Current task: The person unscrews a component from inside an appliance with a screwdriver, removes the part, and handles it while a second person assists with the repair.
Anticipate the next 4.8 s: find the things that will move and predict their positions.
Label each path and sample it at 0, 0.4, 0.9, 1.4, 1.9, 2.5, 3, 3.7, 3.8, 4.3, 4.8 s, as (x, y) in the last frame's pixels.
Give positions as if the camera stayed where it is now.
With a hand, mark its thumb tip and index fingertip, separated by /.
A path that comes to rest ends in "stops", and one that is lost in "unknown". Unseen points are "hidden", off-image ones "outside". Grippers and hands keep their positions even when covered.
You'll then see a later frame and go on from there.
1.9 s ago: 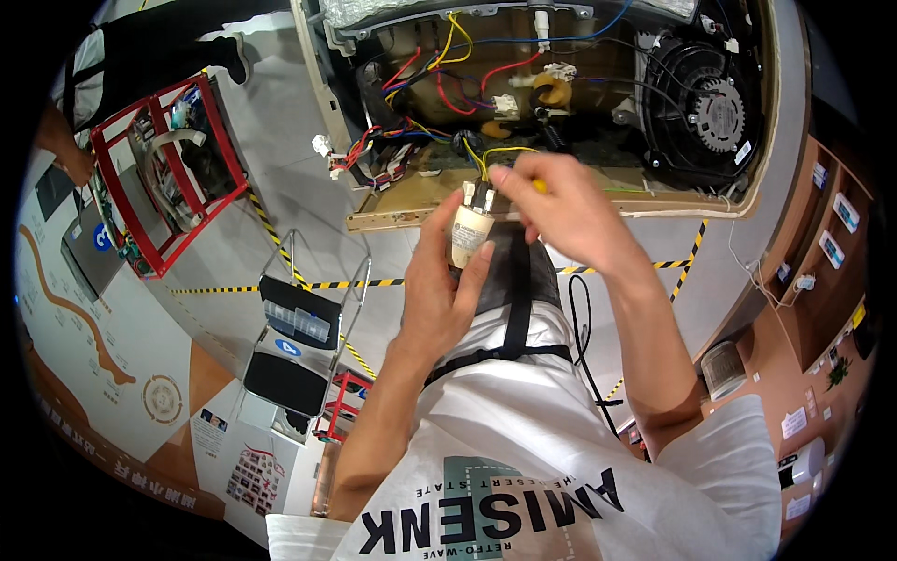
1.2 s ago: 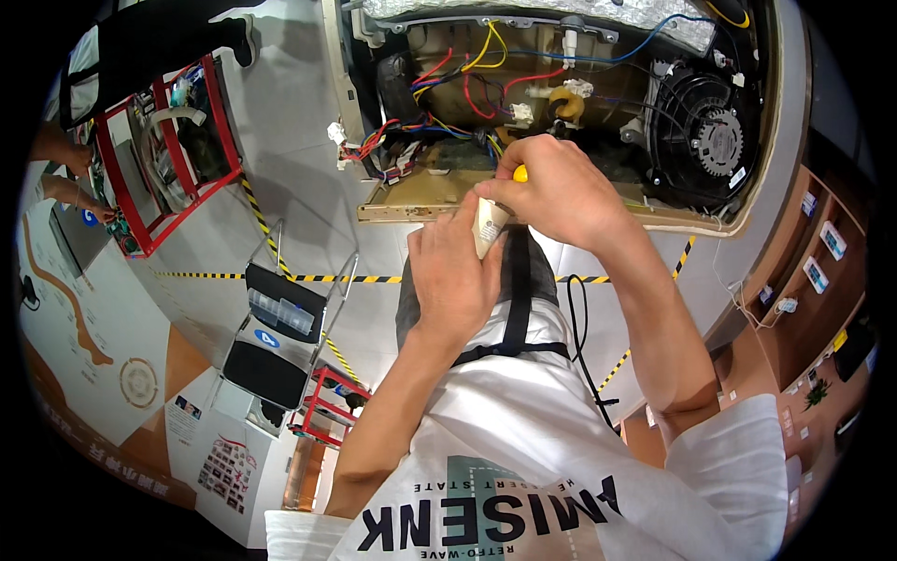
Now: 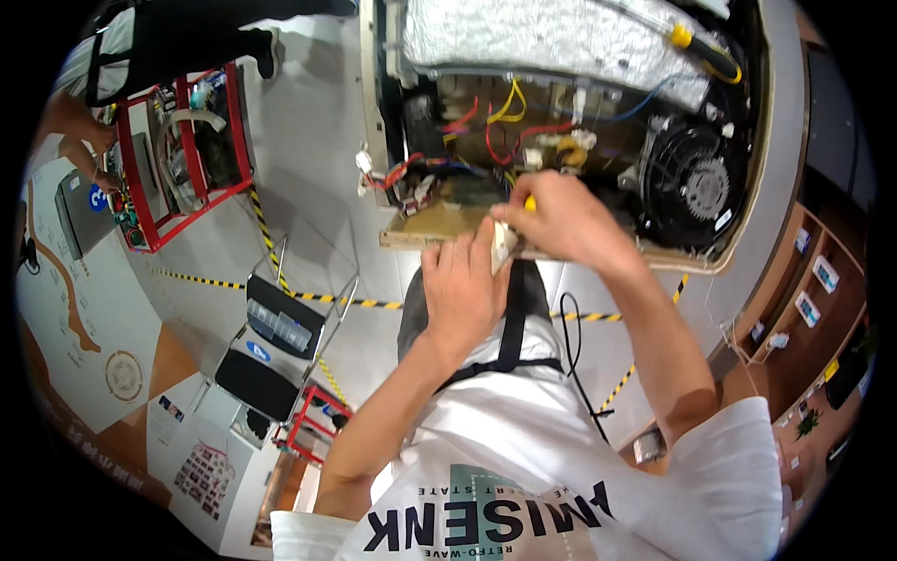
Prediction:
beige cylindrical capacitor: (500, 244) (508, 224) (503, 216) (499, 209) (478, 232) (469, 244) (467, 262) stops
large yellow and black screwdriver: (670, 32) (670, 32) (670, 32) (670, 32) (670, 32) (684, 46) (592, 315) (586, 305) (586, 305) (580, 309) (560, 328)
thin-shafted yellow and black screwdriver: (534, 206) (532, 189) (593, 204) (575, 206) (668, 154) (773, 93) (670, 378) (666, 366) (666, 366) (686, 317) (657, 358)
left hand: (502, 264)/(486, 219) (520, 243)/(491, 215) (532, 201)/(506, 184) (511, 215)/(486, 205) (502, 226)/(474, 224) (494, 242)/(476, 215) (491, 265)/(470, 227) (458, 236)/(478, 236) (458, 236)/(477, 237) (461, 239)/(476, 233) (461, 244)/(470, 231)
right hand: (498, 213)/(523, 213) (494, 195)/(521, 195) (505, 166)/(531, 176) (481, 181)/(515, 183) (512, 163)/(535, 153) (696, 69)/(696, 45) (638, 364)/(630, 347) (626, 351)/(627, 338) (624, 351)/(627, 337) (617, 358)/(624, 338) (580, 378)/(594, 358)

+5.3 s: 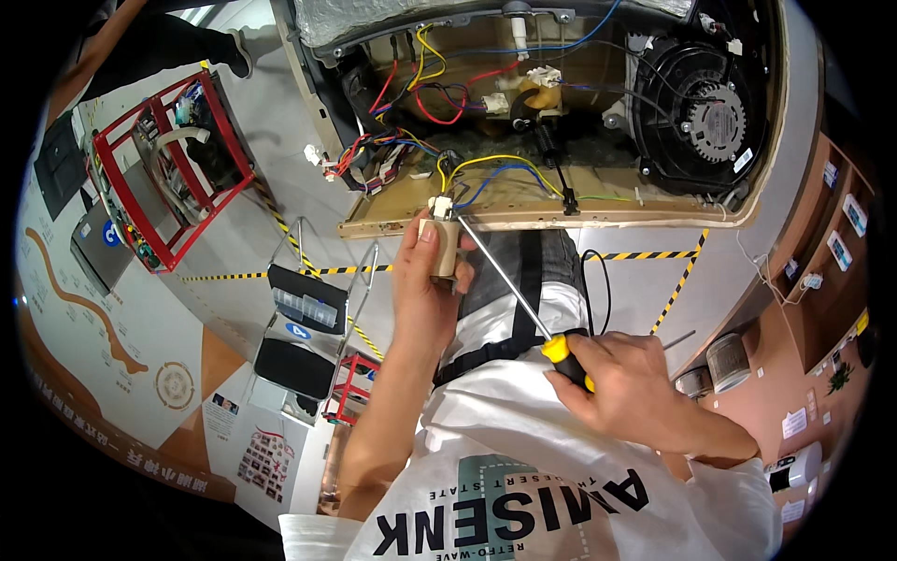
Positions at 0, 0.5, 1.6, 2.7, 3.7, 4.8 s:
large yellow and black screwdriver: (533, 314) (557, 308) (536, 320) (557, 309) (580, 299) (559, 289)
thin-shafted yellow and black screwdriver: (648, 356) (682, 332) (651, 361) (685, 331) (659, 393) (685, 300)
left hand: (423, 224)/(443, 204) (454, 242)/(438, 202) (460, 236)/(432, 199) (465, 239)/(433, 198) (451, 233)/(438, 202) (427, 218)/(436, 194)
right hand: (555, 377)/(573, 351) (604, 366)/(615, 335) (564, 383)/(580, 351) (601, 366)/(616, 341) (616, 363)/(625, 336) (607, 348)/(612, 316)

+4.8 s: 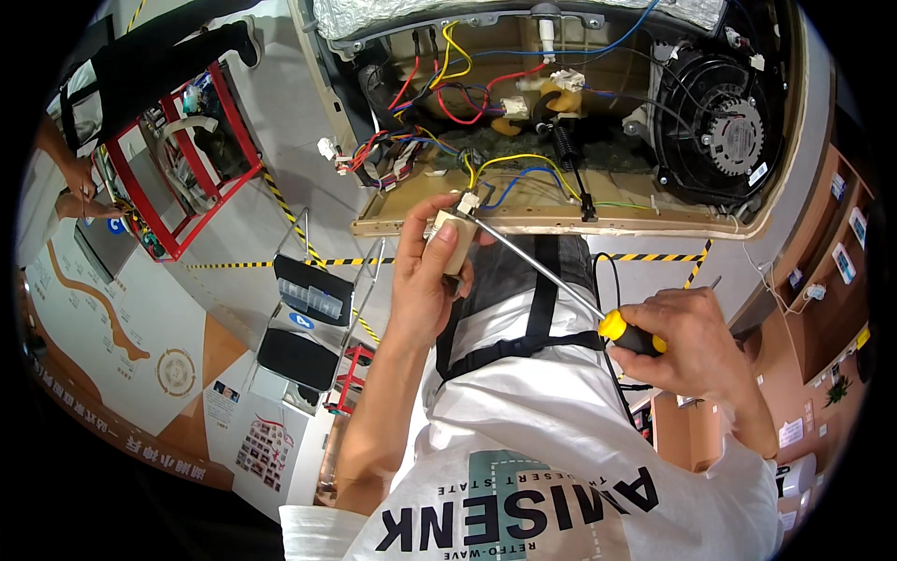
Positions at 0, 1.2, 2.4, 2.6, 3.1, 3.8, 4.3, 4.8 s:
large yellow and black screwdriver: (575, 296) (573, 297) (560, 297) (554, 300) (562, 285) (559, 294) (575, 293) (569, 301)
left hand: (444, 219)/(453, 194) (445, 226)/(450, 206) (446, 226)/(449, 204) (443, 224)/(445, 201) (440, 224)/(449, 201) (448, 228)/(427, 187) (476, 248)/(447, 206) (477, 251)/(448, 207)
right hand: (617, 355)/(624, 324) (613, 352)/(618, 326) (594, 348)/(599, 326) (585, 351)/(594, 327) (604, 335)/(609, 311) (585, 352)/(593, 326) (616, 353)/(625, 323) (615, 359)/(622, 332)

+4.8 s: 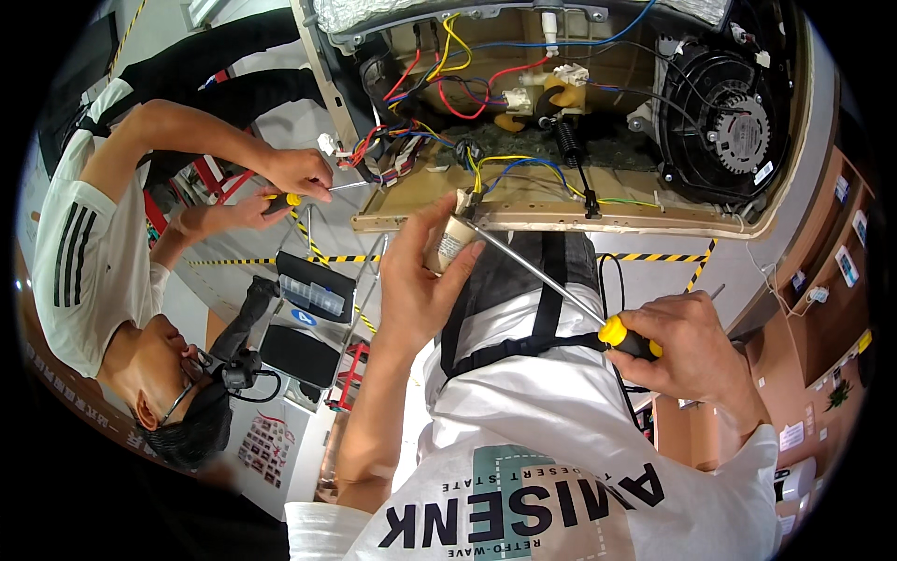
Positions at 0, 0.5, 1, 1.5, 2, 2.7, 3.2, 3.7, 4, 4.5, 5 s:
beige cylindrical capacitor: (451, 245) (457, 250) (458, 246) (461, 247) (459, 239) (437, 232) (439, 232) (439, 236) (441, 236) (455, 239) (452, 240)
large yellow and black screwdriver: (572, 299) (575, 307) (576, 311) (563, 319) (561, 310) (559, 308) (559, 305) (544, 311) (548, 311) (578, 281) (579, 290)
thin-shafted yellow and black screwdriver: hidden (709, 339) hidden hidden (674, 368) (650, 410) (653, 405) (630, 396) (629, 408) (675, 383) hidden
left hand: (479, 247)/(450, 202) (474, 251)/(456, 204) (472, 245)/(456, 197) (470, 241)/(457, 197) (474, 234)/(446, 194) (464, 229)/(437, 197) (466, 230)/(437, 197) (459, 228)/(435, 207) (462, 229)/(433, 206) (469, 248)/(444, 197) (468, 252)/(424, 185)
right hand: (617, 359)/(625, 331) (621, 373)/(630, 351) (616, 377)/(628, 355) (596, 384)/(622, 371) (588, 375)/(609, 363) (596, 374)/(606, 351) (594, 368)/(606, 350) (572, 372)/(593, 366) (575, 373)/(592, 357) (619, 347)/(629, 324) (629, 350)/(642, 331)

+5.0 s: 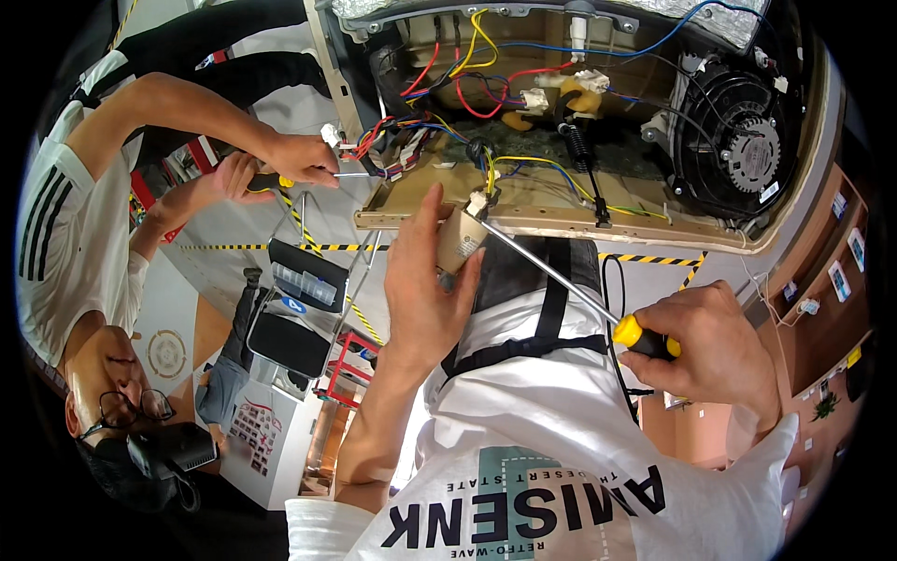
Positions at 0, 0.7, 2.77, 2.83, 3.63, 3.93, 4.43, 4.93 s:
beige cylindrical capacitor: (460, 241) (465, 237) (464, 233) (462, 233) (470, 226) (449, 230) (453, 241) (465, 253)
large yellow and black screwdriver: (586, 299) (551, 323) (602, 256) (580, 281) (595, 253) (591, 252) (590, 247) (587, 262)
thin-shafted yellow and black screwdriver: hidden hidden hidden (696, 329) (716, 322) (693, 336) (648, 360) (656, 323)
left hand: (474, 254)/(434, 184) (474, 244)/(444, 189) (475, 243)/(443, 195) (474, 241)/(441, 199) (472, 239)/(463, 206) (474, 234)/(441, 203) (473, 238)/(449, 216) (477, 258)/(459, 234)
right hand: (633, 361)/(646, 342) (569, 389)/(591, 377) (619, 328)/(640, 312) (614, 341)/(633, 323) (612, 322)/(635, 310) (613, 322)/(636, 303) (607, 314)/(626, 295) (609, 325)/(624, 297)

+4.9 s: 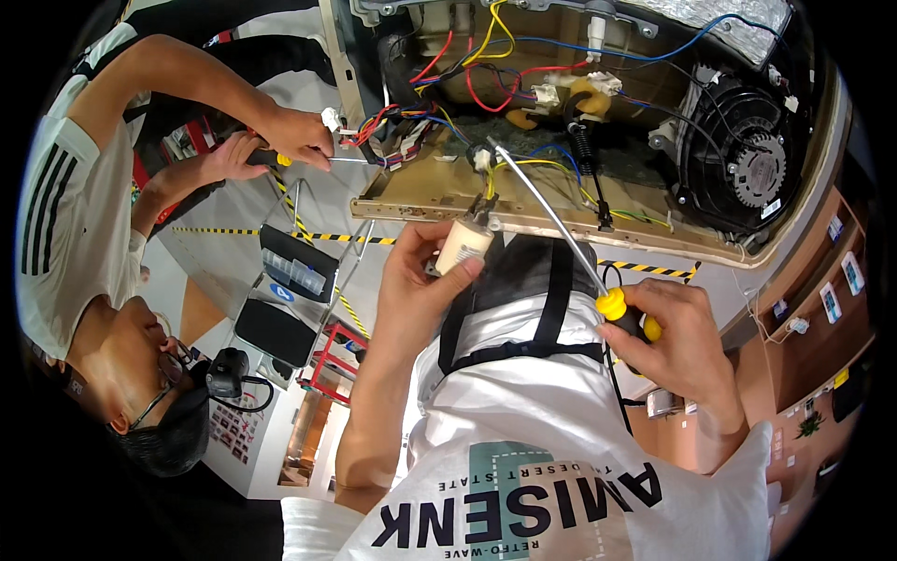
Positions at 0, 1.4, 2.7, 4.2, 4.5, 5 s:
beige cylindrical capacitor: (462, 248) (454, 237) (445, 251) (440, 244) stops
large yellow and black screwdriver: (587, 265) (572, 326) (559, 288) (559, 306) (548, 304) (568, 299)
thin-shafted yellow and black screwdriver: (653, 331) (646, 427) hidden (676, 328) (656, 319) (682, 313)
left hand: (475, 255)/(457, 229) (455, 256)/(458, 228) (410, 253)/(457, 217) (406, 241)/(462, 216) (409, 234)/(460, 215) (407, 232)/(466, 212)
right hand: (606, 330)/(622, 303) (599, 395)/(621, 372) (584, 363)/(604, 331) (594, 362)/(611, 333) (579, 359)/(598, 333) (607, 356)/(624, 332)

